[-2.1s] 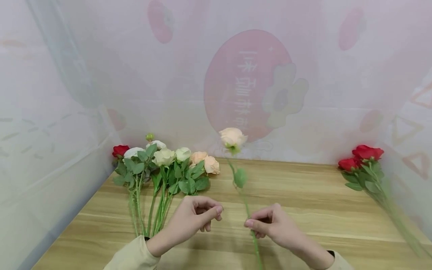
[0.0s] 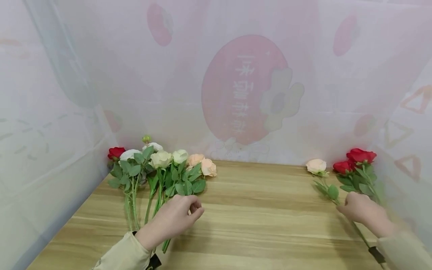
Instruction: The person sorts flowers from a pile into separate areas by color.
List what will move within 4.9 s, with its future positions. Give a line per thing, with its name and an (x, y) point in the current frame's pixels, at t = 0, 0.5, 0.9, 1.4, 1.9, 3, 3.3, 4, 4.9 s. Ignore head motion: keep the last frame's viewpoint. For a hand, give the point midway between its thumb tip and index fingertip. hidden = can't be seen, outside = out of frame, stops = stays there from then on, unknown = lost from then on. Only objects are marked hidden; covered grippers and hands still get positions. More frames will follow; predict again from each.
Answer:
large leafy peach rose: (194, 185) (194, 185) (194, 185) (193, 185) (193, 186) (197, 180) (204, 169) (219, 171) (210, 175)
left hand: (198, 210) (175, 209) (173, 210) (171, 211) (169, 212) (183, 203) (196, 196) (213, 210) (216, 213)
right hand: (337, 208) (292, 203) (262, 207) (250, 215) (249, 216) (248, 216) (240, 212) (210, 231) (214, 226)

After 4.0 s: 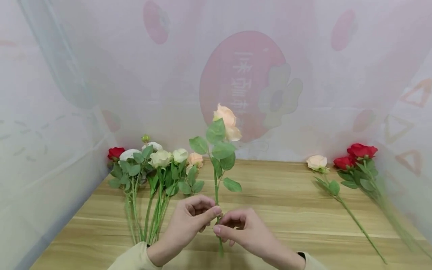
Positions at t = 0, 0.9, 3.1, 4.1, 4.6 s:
large leafy peach rose: (217, 169) (209, 173) (332, 182) hidden (328, 182)
left hand: (213, 208) (216, 211) (180, 205) (178, 202) (182, 200)
right hand: (210, 229) (214, 224) (341, 216) unknown

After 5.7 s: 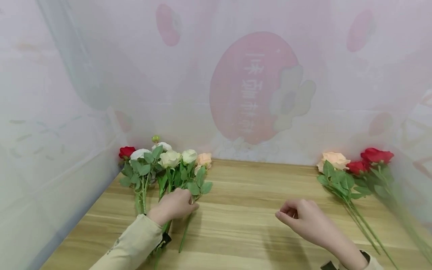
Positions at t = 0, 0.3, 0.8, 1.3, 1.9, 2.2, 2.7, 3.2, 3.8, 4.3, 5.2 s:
peach rose with small bud: (199, 186) (199, 186) (198, 186) (197, 186) (201, 181) (206, 177) (221, 174) (229, 180) (239, 184) (240, 187) (262, 182)
left hand: (187, 206) (188, 210) (187, 207) (181, 205) (186, 201) (198, 198) (217, 199) (229, 210) (236, 222) (238, 225) (233, 216)
right hand: (269, 216) (268, 218) (267, 219) (268, 218) (265, 214) (262, 203) (250, 209) (237, 225) (235, 237) (235, 240) (263, 224)

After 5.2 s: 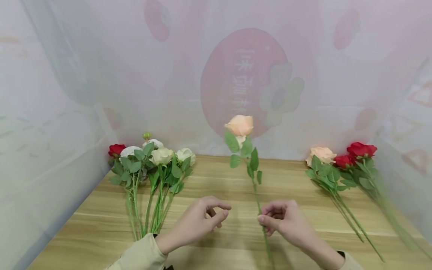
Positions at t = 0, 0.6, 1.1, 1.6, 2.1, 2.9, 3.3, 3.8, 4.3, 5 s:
peach rose with small bud: (252, 176) (329, 167) (332, 176) stops
left hand: (225, 211) (202, 199) (202, 204) (202, 208) (201, 209) (199, 207) (196, 206) (161, 184) (153, 192) (156, 197)
right hand: (253, 218) (326, 196) (332, 201) (335, 207) (333, 208) (298, 188) (270, 192) (266, 199) (267, 201) (265, 204)

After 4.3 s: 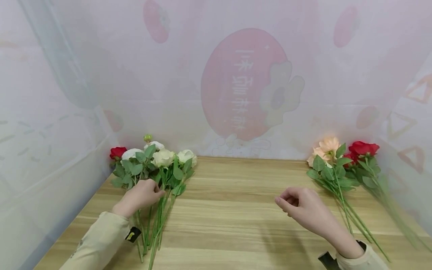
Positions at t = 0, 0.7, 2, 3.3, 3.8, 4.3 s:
large cream rose: (163, 178) (163, 178) (161, 167) (185, 169) (197, 180) (201, 184)
left hand: (155, 194) (158, 199) (155, 184) (189, 186) (202, 201) (207, 206)
right hand: (270, 201) (267, 205) (266, 206) (258, 209) (244, 213) (229, 216)

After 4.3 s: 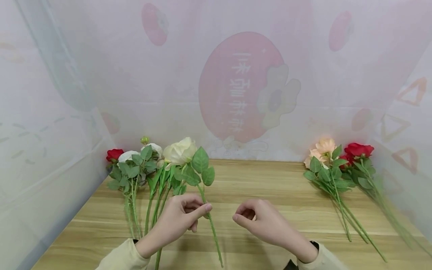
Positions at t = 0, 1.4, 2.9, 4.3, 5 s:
large cream rose: (200, 186) (238, 174) (295, 178) (296, 182) (296, 182)
left hand: (205, 208) (209, 211) (199, 204) (163, 208) (165, 212)
right hand: (228, 218) (242, 211) (289, 189) (278, 206) (277, 207)

